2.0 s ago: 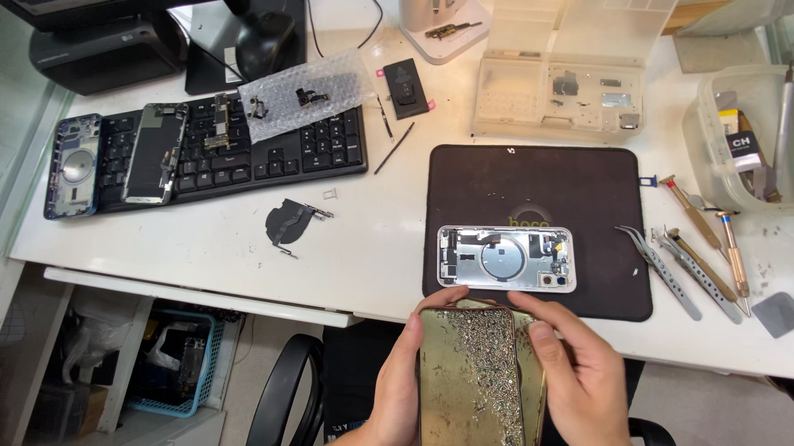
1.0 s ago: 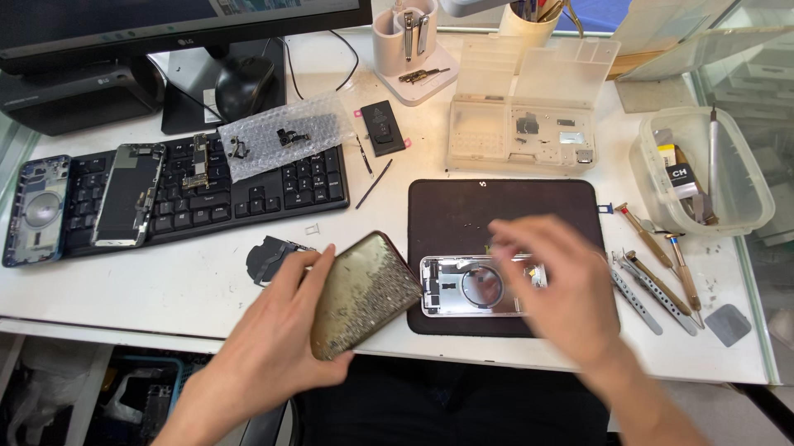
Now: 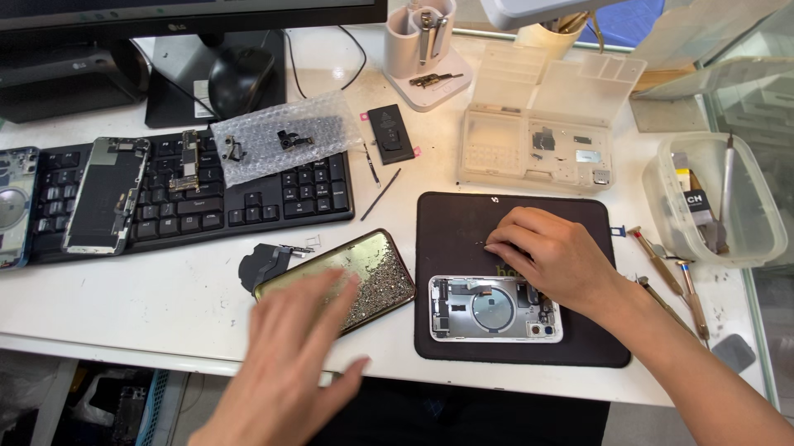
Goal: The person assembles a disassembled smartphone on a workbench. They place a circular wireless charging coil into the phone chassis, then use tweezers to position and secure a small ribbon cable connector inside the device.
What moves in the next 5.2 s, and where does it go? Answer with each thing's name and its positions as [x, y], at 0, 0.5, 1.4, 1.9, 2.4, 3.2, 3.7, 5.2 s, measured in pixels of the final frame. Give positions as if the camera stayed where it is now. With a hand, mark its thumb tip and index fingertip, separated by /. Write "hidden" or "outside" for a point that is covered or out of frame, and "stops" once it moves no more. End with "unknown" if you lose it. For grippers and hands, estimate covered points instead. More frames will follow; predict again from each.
left hand: [363, 363]/[348, 278] [427, 423]/[441, 408] [423, 412]/[438, 404] [410, 421]/[430, 409] [393, 423]/[412, 404] [404, 417]/[415, 402] [413, 398]/[425, 371] [503, 356]/[498, 269]
right hand: [491, 251]/[494, 243] [483, 248]/[489, 238] [476, 253]/[482, 236] [372, 273]/[374, 257] [307, 285]/[294, 278] [316, 286]/[287, 276] [526, 263]/[515, 248] [586, 325]/[587, 300]

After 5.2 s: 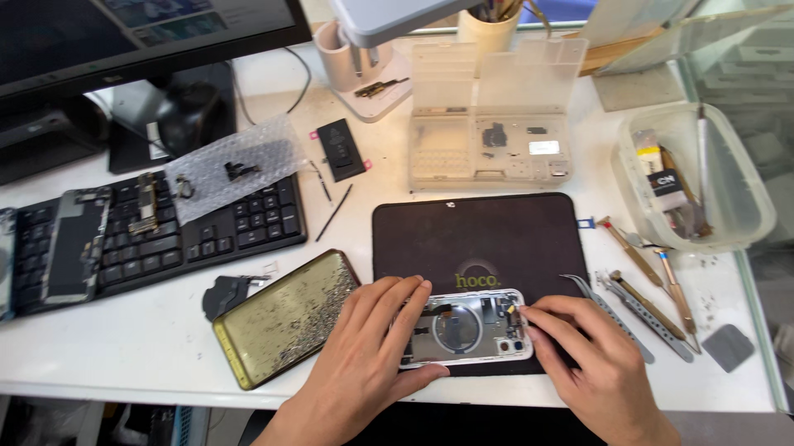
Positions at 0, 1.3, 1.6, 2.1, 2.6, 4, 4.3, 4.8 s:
gold metal tin tray of screws: [290, 318] [271, 325] [201, 355] [147, 396] [209, 390] [96, 362] stops
black and copper wireless charging coil with flex cable: [227, 296] [227, 296] [227, 296] [227, 296] [227, 296] [227, 296] [240, 297] [268, 313]
white open phone chassis: [462, 328] [435, 334] stops
left hand: [439, 375]/[423, 286] [264, 385]/[225, 287] [189, 417]/[135, 314] outside/[86, 361] outside/[166, 348] [115, 352]/[93, 299] [199, 312]/[205, 277] [240, 321]/[245, 291]
right hand: [533, 330]/[530, 305] [520, 329]/[517, 302] [519, 325]/[514, 300] [528, 317]/[527, 294] [530, 321]/[527, 296] [246, 290]/[253, 288] [258, 302]/[265, 299] [287, 337]/[290, 335]

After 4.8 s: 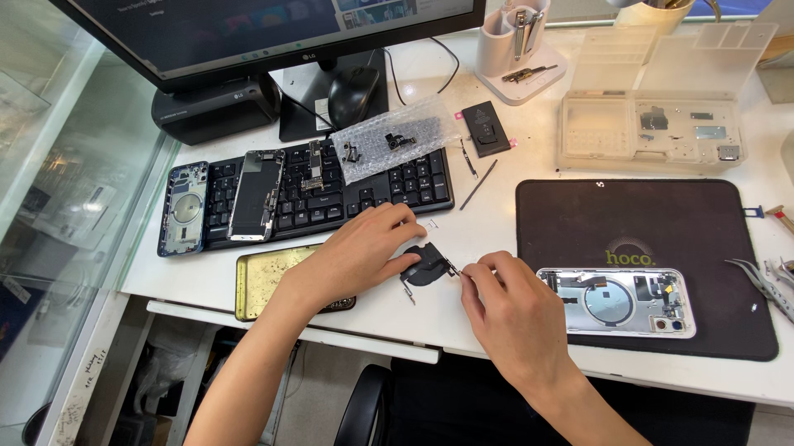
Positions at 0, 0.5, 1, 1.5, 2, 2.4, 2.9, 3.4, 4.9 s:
black and copper wireless charging coil with flex cable: [424, 265] [439, 311] [438, 312] [442, 343] [472, 372] [506, 392] [573, 385] [590, 385] [591, 388]
left hand: [416, 263]/[421, 238] [429, 313]/[420, 296] [423, 354]/[422, 316] [425, 370]/[428, 357] [453, 409]/[458, 396] [475, 436]/[474, 400] [560, 392]/[549, 352] [577, 355]/[573, 364] [586, 352]/[580, 359]
right hand: [465, 281]/[471, 279] [488, 310]/[495, 302] [501, 347]/[498, 324] [506, 366]/[504, 348] [510, 377]/[492, 383] [534, 390]/[536, 399] [609, 388]/[616, 391] [623, 391]/[629, 396] [622, 393]/[628, 405]

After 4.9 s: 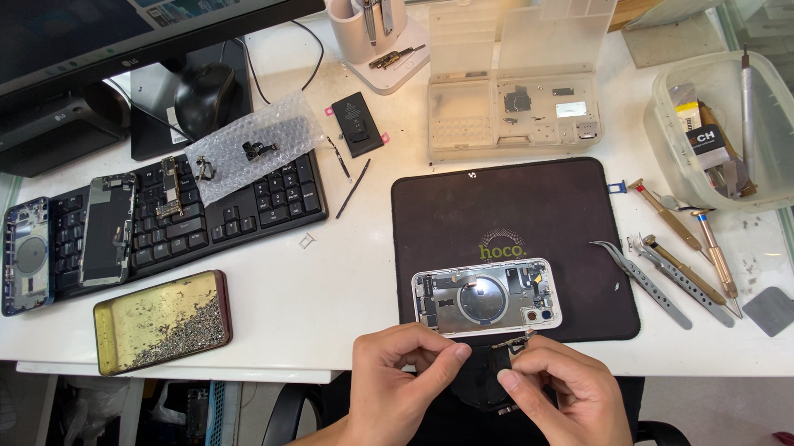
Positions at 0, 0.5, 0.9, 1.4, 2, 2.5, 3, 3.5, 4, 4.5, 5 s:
black and copper wireless charging coil with flex cable: [484, 375] [481, 377] [485, 377] [485, 383] [487, 385] [506, 367] [514, 421] outside outside outside outside
left hand: [461, 351]/[458, 358] [454, 348]/[453, 357] [472, 371]/[472, 352] [471, 358]/[471, 357] [472, 357]/[470, 358] [491, 361]/[489, 341] [495, 424]/[492, 408] outside outside/[457, 444] outside outside
right hand: [508, 378]/[514, 389] [507, 379]/[513, 390] [509, 382]/[513, 391] [501, 372]/[501, 373] [505, 365]/[505, 371] [529, 353]/[529, 362] [535, 435]/[539, 411] outside/[572, 440] outside outside outside/[568, 443]

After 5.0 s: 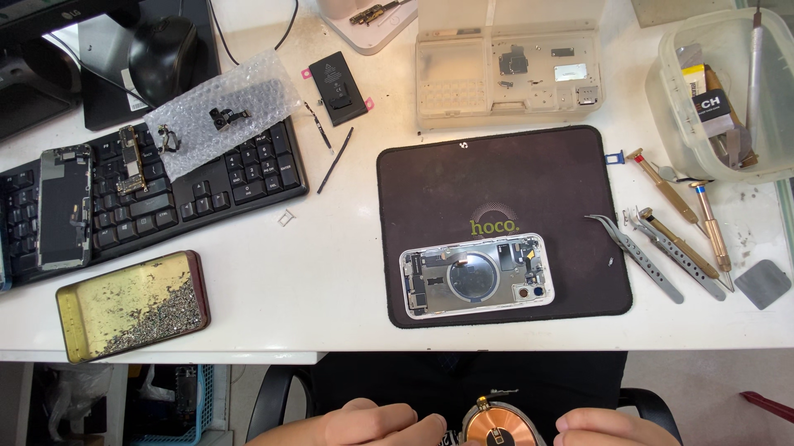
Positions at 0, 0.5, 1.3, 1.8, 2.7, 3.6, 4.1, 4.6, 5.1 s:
black and copper wireless charging coil with flex cable: [500, 436] [491, 432] [505, 413] [502, 401] [499, 399] [499, 403] [497, 406] [488, 411] [486, 411]
left hand: outside/[427, 429] outside/[420, 424] [421, 431]/[440, 406] [475, 399]/[470, 389] [488, 388]/[485, 382] [483, 399]/[477, 389] [484, 402]/[474, 396] [482, 401]/[462, 402] [477, 401]/[460, 397]
right hand: [552, 424]/[554, 416] [547, 429]/[543, 416] [538, 397]/[533, 375] [533, 389]/[532, 370] [519, 394]/[517, 364] [514, 399]/[521, 348] [509, 402]/[510, 352] [501, 405]/[499, 339] [495, 401]/[490, 342]

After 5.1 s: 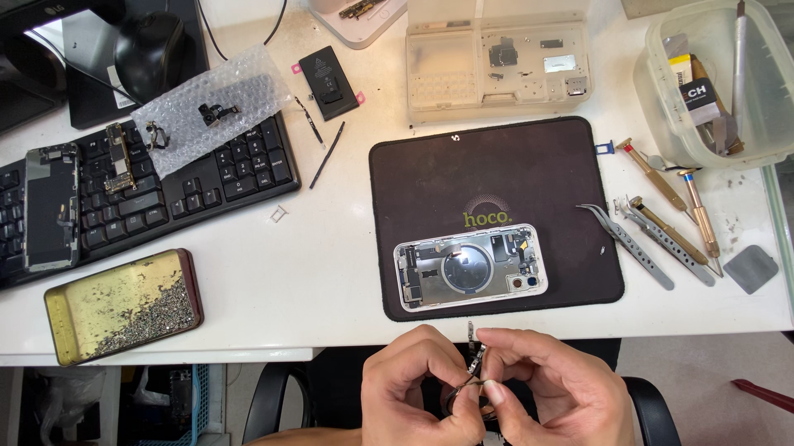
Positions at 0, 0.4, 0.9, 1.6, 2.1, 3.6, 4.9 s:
left hand: [472, 391]/[455, 387] [469, 390]/[453, 389] [463, 386]/[448, 386] [457, 397]/[453, 386] [466, 379]/[452, 377] [466, 378]/[457, 374] [471, 397]/[465, 388]
right hand: [490, 390]/[484, 332] [492, 389]/[489, 328] [493, 384]/[493, 327] [499, 389]/[501, 329] [502, 384]/[497, 329] [503, 390]/[490, 334] [501, 396]/[506, 328]

